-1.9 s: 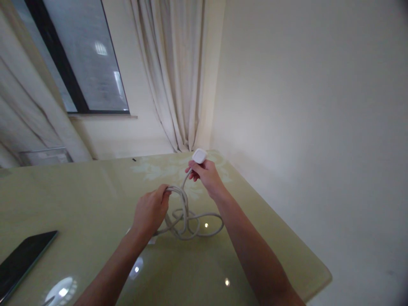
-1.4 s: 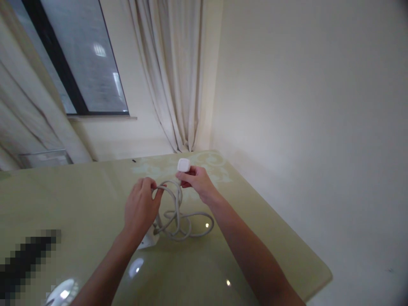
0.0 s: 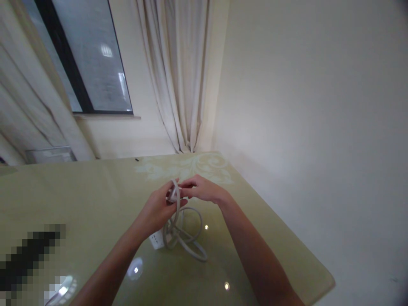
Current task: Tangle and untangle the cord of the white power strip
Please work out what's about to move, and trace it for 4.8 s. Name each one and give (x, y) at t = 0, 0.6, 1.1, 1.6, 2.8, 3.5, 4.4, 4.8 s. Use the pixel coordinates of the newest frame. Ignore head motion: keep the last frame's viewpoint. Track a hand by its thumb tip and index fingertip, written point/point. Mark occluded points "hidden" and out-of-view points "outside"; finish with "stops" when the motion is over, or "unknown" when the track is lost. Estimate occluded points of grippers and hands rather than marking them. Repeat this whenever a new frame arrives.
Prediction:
white power strip with cord: (175, 223) (179, 215) (197, 203) (198, 202) (176, 204) (173, 199) (190, 196) (193, 196)
left hand: (183, 199)/(183, 185) (164, 191)/(162, 185) (169, 259)/(185, 227) (169, 196)/(164, 190) unknown
right hand: (176, 191)/(178, 198) (184, 171)/(187, 175) (209, 147)/(200, 154) (204, 154)/(186, 160) (199, 162)/(196, 159) (170, 187)/(177, 186) (205, 152)/(204, 163) (221, 144)/(213, 153)

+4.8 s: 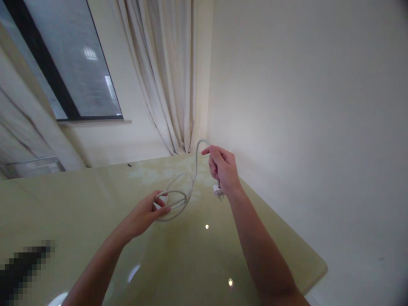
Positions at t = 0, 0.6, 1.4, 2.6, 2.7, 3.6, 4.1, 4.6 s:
white power strip with cord: (187, 198) (190, 199) (172, 208) (164, 215) (168, 211) (185, 181) (172, 185) (170, 189)
left hand: (172, 205)/(169, 198) (175, 223)/(182, 203) (176, 193)/(172, 179) (167, 195)/(169, 178) (164, 197)/(166, 182) (138, 178)/(145, 185) (147, 182)/(147, 185) (162, 188)/(156, 181)
right hand: (210, 145)/(204, 154) (230, 153)/(210, 164) (216, 147)/(206, 157) (171, 190)/(176, 194) (177, 173)/(183, 185) (228, 142)/(228, 148) (195, 163)/(195, 159) (167, 185)/(176, 156)

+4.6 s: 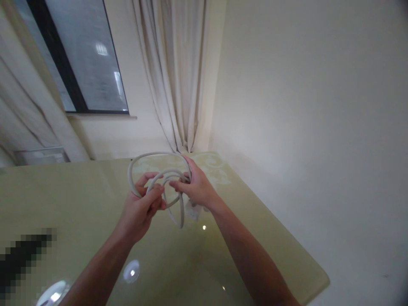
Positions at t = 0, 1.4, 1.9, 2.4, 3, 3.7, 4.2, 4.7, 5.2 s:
white power strip with cord: (173, 187) (175, 185) (177, 177) (184, 170) (179, 172) (185, 179) (194, 184) (194, 188) (181, 188)
left hand: (166, 185)/(160, 177) (154, 189)/(152, 189) (135, 182)/(138, 175) unknown
right hand: (171, 182)/(181, 155) (195, 172)/(196, 165) (227, 149)/(230, 148) (231, 146)/(235, 140) (191, 167)/(188, 153) (211, 152)/(208, 160) (195, 174)/(204, 182) (211, 169)/(212, 166) (224, 159)/(215, 156)

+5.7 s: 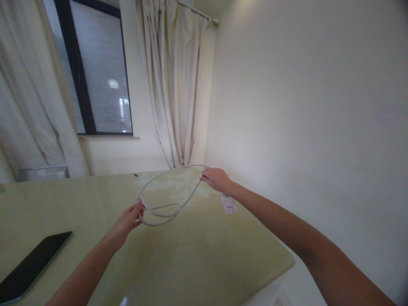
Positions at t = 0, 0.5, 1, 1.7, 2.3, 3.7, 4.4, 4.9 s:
white power strip with cord: (180, 202) (188, 210) (190, 219) (194, 225) (188, 219) (169, 213) (165, 215) (167, 220)
left hand: (145, 198)/(146, 206) (174, 241)/(182, 232) (180, 237)/(179, 233) (191, 226)/(192, 227) (181, 205)/(184, 206) (164, 203)/(166, 192) (172, 215)/(172, 196) (122, 180)/(108, 180)
right hand: (201, 178)/(204, 180) (198, 185)/(201, 186) (208, 201)/(209, 201) (204, 221)/(204, 222) (192, 200)/(193, 209) (169, 194)/(167, 199) (172, 189)/(170, 200) (217, 170)/(212, 178)

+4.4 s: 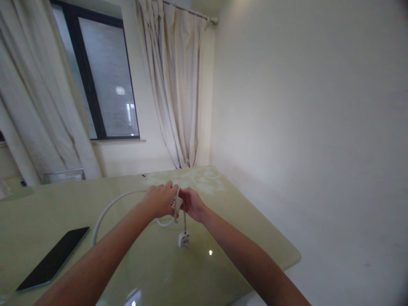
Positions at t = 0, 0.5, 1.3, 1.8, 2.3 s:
white power strip with cord: (171, 212) (172, 217) (204, 202) (184, 189) (175, 194)
left hand: (177, 213)/(177, 194) (130, 180)/(118, 180) (194, 186)/(190, 175) (176, 174)/(181, 177) (180, 156)/(184, 161)
right hand: (176, 187)/(175, 198) (219, 168)/(215, 176) (224, 135)/(215, 151) (239, 150)/(236, 155) (187, 204)/(192, 213)

